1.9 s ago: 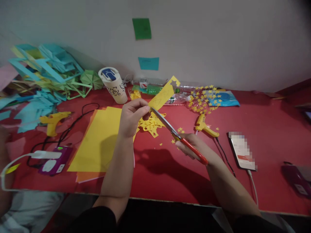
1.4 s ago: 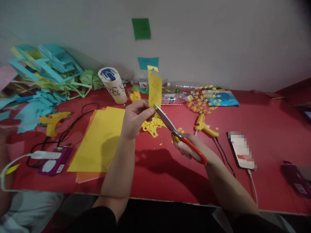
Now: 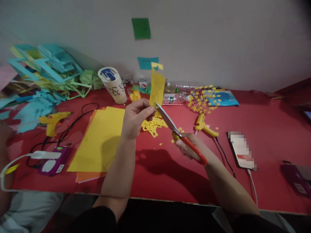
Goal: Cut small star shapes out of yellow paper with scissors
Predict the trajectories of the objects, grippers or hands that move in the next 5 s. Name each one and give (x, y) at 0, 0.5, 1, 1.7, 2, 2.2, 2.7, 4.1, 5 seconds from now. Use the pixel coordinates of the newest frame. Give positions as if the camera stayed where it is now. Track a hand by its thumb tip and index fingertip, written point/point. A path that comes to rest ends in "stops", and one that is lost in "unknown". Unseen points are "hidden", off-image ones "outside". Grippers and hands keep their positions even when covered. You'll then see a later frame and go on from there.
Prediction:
yellow paper strip: (157, 85) (169, 92) (168, 107) (169, 112) (169, 113) (169, 114) (167, 116) (169, 102) (164, 101)

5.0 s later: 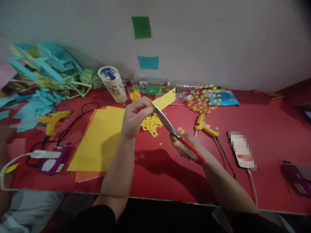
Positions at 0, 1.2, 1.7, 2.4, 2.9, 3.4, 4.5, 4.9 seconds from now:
red-handled scissors: (176, 135) (178, 133) (195, 118) (190, 126) (195, 116) (210, 112) (185, 128) (182, 133)
yellow paper strip: (164, 100) (158, 112) (158, 112) (158, 116) (169, 122) (180, 119) (136, 94) (142, 95)
small yellow paper star: hidden (154, 111) (178, 129) hidden hidden hidden hidden hidden
left hand: (151, 109)/(151, 116) (151, 109)/(150, 117) (177, 130)/(173, 135) (169, 122)/(160, 125) (171, 128)/(162, 130) (166, 111)/(164, 103) (148, 100)/(148, 103) (156, 104)/(157, 107)
right hand: (169, 142)/(179, 149) (169, 139)/(179, 145) (179, 127)/(184, 132) (187, 135)/(191, 138) (183, 123)/(193, 131) (194, 122)/(198, 124) (178, 138)/(181, 140) (175, 141)/(181, 146)

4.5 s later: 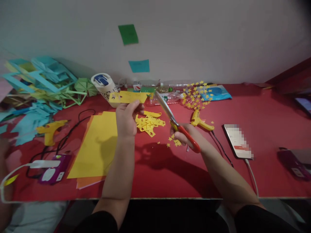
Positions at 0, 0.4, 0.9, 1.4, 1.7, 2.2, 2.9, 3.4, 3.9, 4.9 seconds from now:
red-handled scissors: (177, 124) (174, 129) stops
yellow paper strip: (129, 97) (134, 97) (134, 98) (133, 98) (132, 99) (131, 99) (130, 102) (134, 111) stops
left hand: (138, 100)/(139, 104) (146, 104)/(148, 107) (147, 105)/(149, 109) (145, 106)/(147, 107) (145, 106)/(147, 108) (145, 107)/(147, 110) (144, 108)/(144, 111) (147, 105)/(149, 115) (149, 106)/(149, 118) (147, 105)/(148, 116)
right hand: (170, 134)/(175, 136) (167, 137)/(175, 142) (166, 135)/(176, 141) (165, 136)/(178, 142) (165, 137)/(177, 142) (165, 137)/(178, 142) (164, 139)/(178, 142) (166, 137)/(178, 142) (168, 137)/(174, 144) (165, 139)/(177, 143)

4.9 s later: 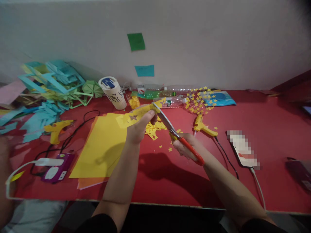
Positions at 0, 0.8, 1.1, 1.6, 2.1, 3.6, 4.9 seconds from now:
yellow paper strip: (138, 115) (138, 94) (138, 93) (142, 97) (144, 96) (138, 102) (143, 95)
left hand: (152, 108)/(152, 120) (145, 105)/(144, 112) (144, 105)/(143, 112) (142, 111)/(139, 117) (143, 113)/(139, 119) (153, 110)/(153, 112) (147, 109)/(146, 113)

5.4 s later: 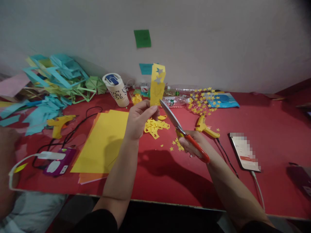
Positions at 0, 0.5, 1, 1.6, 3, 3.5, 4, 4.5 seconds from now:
yellow paper strip: (157, 85) (164, 90) (166, 96) (167, 95) (168, 105) (168, 105) (167, 93) (166, 90)
left hand: (157, 107)/(157, 111) (151, 104)/(153, 109) (152, 107)/(155, 112) (152, 107)/(154, 112) (151, 110)/(152, 115) (151, 109)/(151, 116) (152, 108)/(155, 114) (157, 108)/(157, 118)
right hand: (174, 139)/(187, 145) (175, 144)/(184, 147) (175, 145)/(183, 148) (177, 144)/(183, 148) (173, 144)/(187, 148) (173, 144)/(186, 149) (174, 143)/(185, 149) (175, 141)/(181, 149)

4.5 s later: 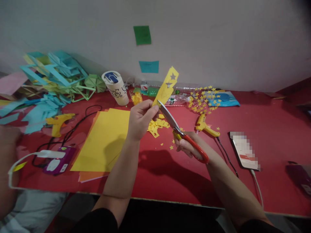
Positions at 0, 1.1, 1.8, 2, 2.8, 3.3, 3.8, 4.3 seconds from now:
yellow paper strip: (166, 87) (165, 89) (171, 105) (170, 107) (171, 110) (168, 111) stops
left hand: (157, 106)/(157, 117) (156, 106)/(156, 116) (150, 101)/(150, 106) (150, 105)/(151, 109) (154, 105)/(155, 112) stops

